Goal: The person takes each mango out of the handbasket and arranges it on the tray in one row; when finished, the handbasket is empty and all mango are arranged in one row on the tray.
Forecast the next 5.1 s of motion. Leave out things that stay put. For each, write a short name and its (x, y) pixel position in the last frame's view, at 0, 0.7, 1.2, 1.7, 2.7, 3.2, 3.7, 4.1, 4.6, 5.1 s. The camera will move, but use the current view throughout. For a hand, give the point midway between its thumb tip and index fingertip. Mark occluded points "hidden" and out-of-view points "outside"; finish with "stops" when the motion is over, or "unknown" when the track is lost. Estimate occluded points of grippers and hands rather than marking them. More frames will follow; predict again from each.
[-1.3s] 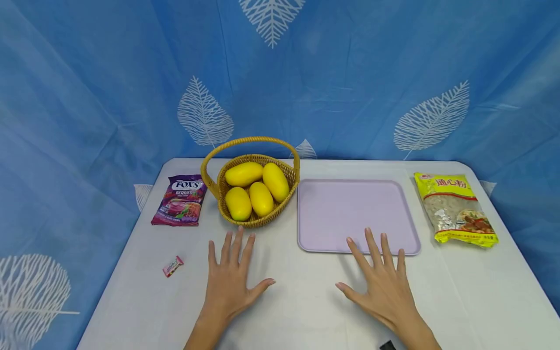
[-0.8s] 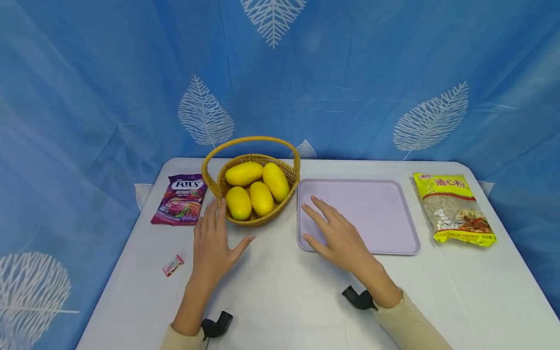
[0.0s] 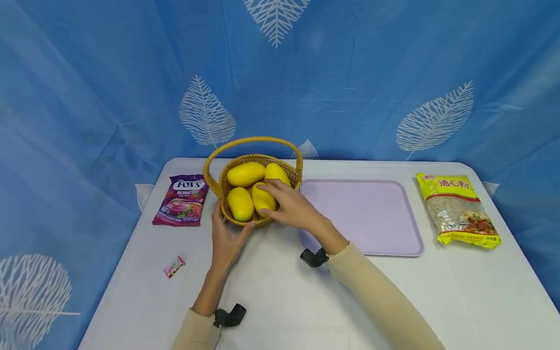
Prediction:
yellow mango: (263, 198) (262, 197) (262, 196) (264, 193) (306, 195) (329, 197) (322, 198) (318, 198) (315, 198) (311, 199)
right hand: (260, 199) (256, 202) (256, 202) (257, 196) (305, 202) (325, 200) (315, 200) (312, 202) (309, 202) (295, 196)

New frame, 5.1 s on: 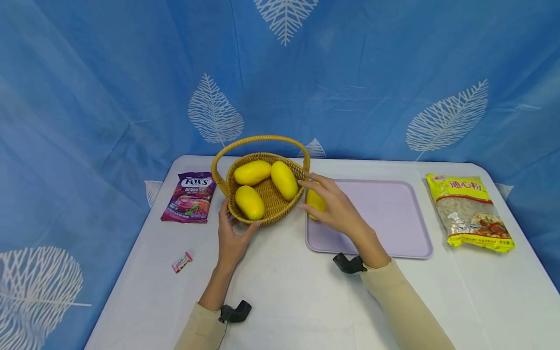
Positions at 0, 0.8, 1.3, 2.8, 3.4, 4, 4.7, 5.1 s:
yellow mango: (249, 202) (249, 201) (249, 200) (255, 185) (295, 173) (345, 183) (349, 198) (348, 199)
right hand: (302, 195) (247, 204) (246, 208) (253, 196) (297, 188) (344, 191) (347, 202) (345, 204)

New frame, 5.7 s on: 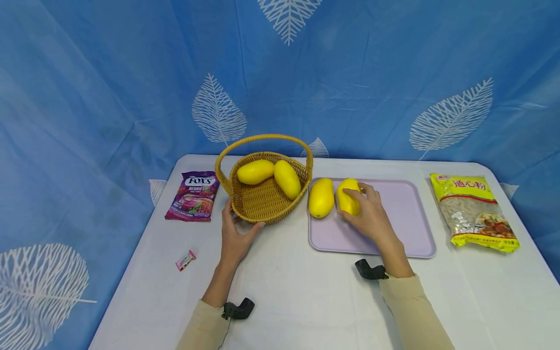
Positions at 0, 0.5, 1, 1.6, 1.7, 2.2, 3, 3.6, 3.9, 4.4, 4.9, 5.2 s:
yellow mango: (287, 180) (287, 180) (287, 180) (285, 178) (284, 178) (275, 181) (272, 183) (272, 183) (271, 183) (272, 177) (281, 174) (303, 170)
right hand: (345, 203) (346, 200) (310, 189) (284, 181) (283, 182) (271, 186) (268, 185) (268, 185) (268, 184) (269, 181) (281, 183) (306, 179)

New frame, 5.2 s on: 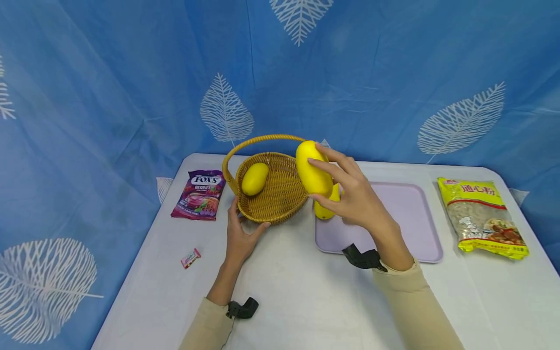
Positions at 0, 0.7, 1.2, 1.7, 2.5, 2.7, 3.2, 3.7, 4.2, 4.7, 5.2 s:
yellow mango: (314, 170) (378, 186) (387, 201) stops
yellow mango: (255, 179) (255, 179) (255, 179) (255, 179) (255, 179) (255, 179) (255, 179) (252, 178) (252, 190) (255, 196) (262, 192)
right hand: (314, 180) (376, 189) (384, 202) (383, 205) (368, 194) (342, 188) (276, 195) (258, 181) (251, 193) (251, 203) (259, 198)

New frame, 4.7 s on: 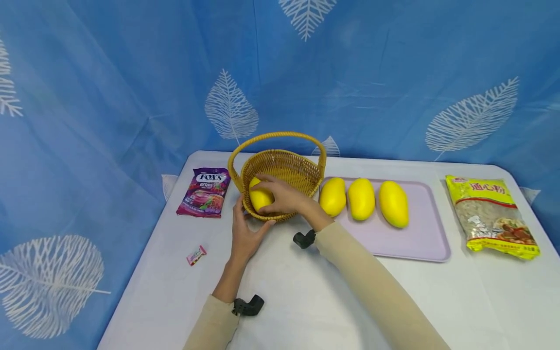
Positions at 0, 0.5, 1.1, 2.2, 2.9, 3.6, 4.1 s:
yellow mango: (262, 194) (269, 190) (276, 186) (330, 174) (409, 169) (425, 203) (423, 204)
right hand: (257, 201) (264, 196) (271, 193) (328, 190) (407, 179) (420, 207) (416, 210)

